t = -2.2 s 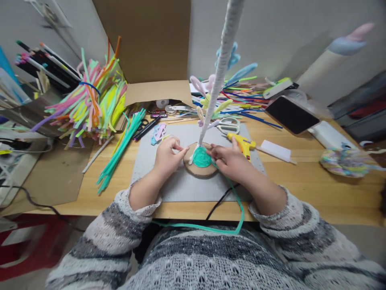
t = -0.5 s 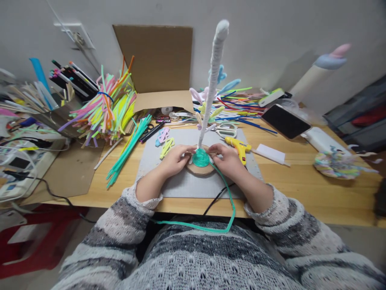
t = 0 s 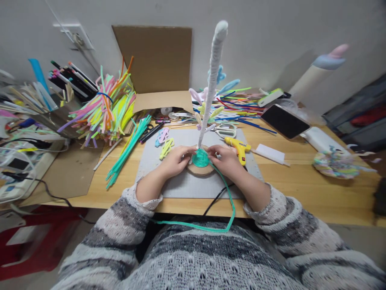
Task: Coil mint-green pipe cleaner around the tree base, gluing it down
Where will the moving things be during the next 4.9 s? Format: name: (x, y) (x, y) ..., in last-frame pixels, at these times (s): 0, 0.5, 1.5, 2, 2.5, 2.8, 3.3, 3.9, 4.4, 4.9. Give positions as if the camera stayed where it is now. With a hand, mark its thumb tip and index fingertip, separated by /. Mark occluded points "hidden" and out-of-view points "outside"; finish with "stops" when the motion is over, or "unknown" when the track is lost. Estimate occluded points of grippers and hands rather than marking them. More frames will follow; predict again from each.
left hand: (188, 158)/(198, 151) (189, 158)/(198, 151) (188, 156)/(195, 148) (197, 155)/(194, 148) (195, 152)/(192, 156) (189, 149)/(188, 153) (193, 155)/(194, 155) (194, 153)/(194, 153) (190, 150)/(189, 157) (183, 146)/(177, 149)
right hand: (210, 156)/(206, 152) (208, 154)/(206, 156) (222, 138)/(221, 149) (220, 141)/(205, 144) (214, 151)/(200, 149) (216, 149)/(201, 144) (228, 137)/(200, 143) (222, 149)/(193, 154) (222, 145)/(200, 142) (228, 140)/(223, 139)

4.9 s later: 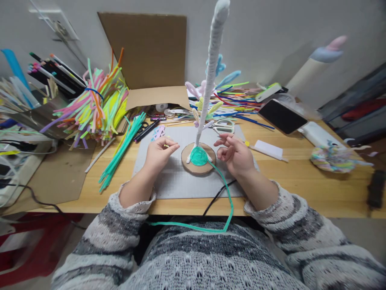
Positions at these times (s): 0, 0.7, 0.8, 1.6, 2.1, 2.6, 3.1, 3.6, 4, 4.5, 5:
mint-green pipe cleaner: (227, 226) (227, 226) (227, 226) (226, 227) (217, 222) (218, 226) (217, 224) stops
left hand: (180, 145)/(174, 148) (175, 145)/(171, 151) (175, 143)/(170, 152) (195, 161)/(198, 150) (189, 153)/(190, 143) (195, 157)/(197, 148) (209, 174)/(205, 150) (211, 177)/(207, 152) (197, 157)/(198, 145) (194, 155)/(197, 147) (192, 156)/(195, 150)
right hand: (227, 137)/(221, 137) (205, 155)/(199, 146) (202, 157)/(198, 146) (203, 157)/(197, 149) (200, 160)/(194, 157) (207, 152)/(196, 147) (217, 142)/(205, 137) (221, 139)/(208, 134) (217, 142)/(208, 134) (204, 157)/(199, 137) (207, 161)/(198, 143)

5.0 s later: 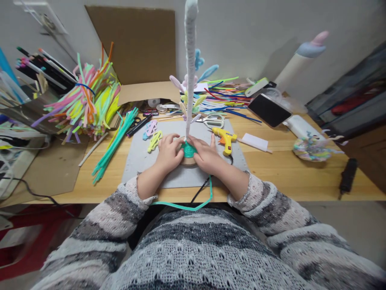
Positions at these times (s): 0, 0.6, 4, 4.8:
mint-green pipe cleaner: (198, 208) (200, 208) (191, 211) (191, 211)
yellow hot glue gun: (226, 139) (226, 139) (215, 153) (215, 157)
right hand: (196, 153)/(187, 136) (212, 139)/(207, 121) (209, 158)/(211, 161) (207, 162)/(211, 165)

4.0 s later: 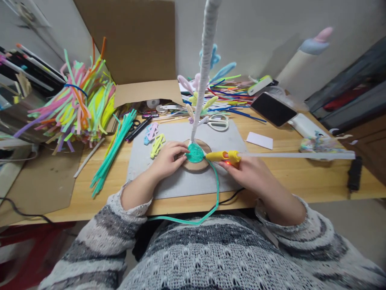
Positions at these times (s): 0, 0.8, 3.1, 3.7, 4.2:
mint-green pipe cleaner: (203, 220) (203, 220) (203, 220) (201, 217) (187, 212)
yellow hot glue gun: (225, 157) (225, 161) (245, 140) (233, 139) (240, 144)
left hand: (187, 157)/(191, 154) (185, 156)/(190, 154) (180, 153)/(184, 148) (219, 197)/(223, 186) (201, 211)/(205, 185)
right hand: (219, 164)/(220, 166) (218, 168)/(220, 169) (239, 145)/(236, 146) (230, 148)/(226, 149) (205, 158)/(198, 158)

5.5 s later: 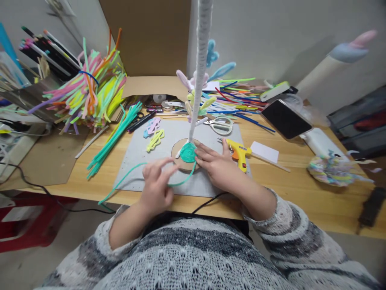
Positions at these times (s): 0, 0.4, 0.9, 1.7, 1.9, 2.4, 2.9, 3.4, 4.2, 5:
mint-green pipe cleaner: (144, 164) (155, 197) (162, 193) (148, 164) (147, 162) (150, 159) (155, 153) (156, 159) (155, 154) (152, 148)
left hand: (167, 183)/(180, 166) (179, 205)/(187, 198) (179, 179)/(175, 170) (174, 158)/(174, 163) (175, 158)/(176, 161) (177, 161)/(176, 162) (179, 153)/(177, 157) (179, 153)/(177, 158) (180, 152)/(179, 156) (183, 157)/(182, 153)
right hand: (209, 166)/(192, 163) (210, 167)/(191, 165) (209, 167)/(192, 166) (208, 166)/(191, 164) (207, 162)/(190, 161) (207, 168)/(187, 156) (201, 169)/(182, 163) (191, 172)/(178, 166) (187, 170)/(177, 164) (200, 169)/(191, 171)

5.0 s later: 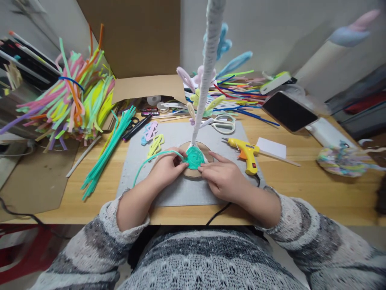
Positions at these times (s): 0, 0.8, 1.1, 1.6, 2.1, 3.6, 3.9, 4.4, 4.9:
left hand: (188, 163)/(187, 159) (194, 167)/(191, 150) (193, 167)/(191, 153) (194, 168)/(192, 150) (193, 168)/(190, 150) (186, 162)/(192, 150) (184, 161)/(192, 151) (181, 161)/(187, 154) (184, 157)/(185, 159)
right hand: (210, 176)/(199, 179) (198, 164)/(191, 165) (189, 164)/(185, 172) (210, 149)/(210, 152) (222, 147)/(233, 158) (186, 192)/(188, 158) (188, 191)/(187, 158) (188, 192)/(185, 164) (188, 192)/(183, 164)

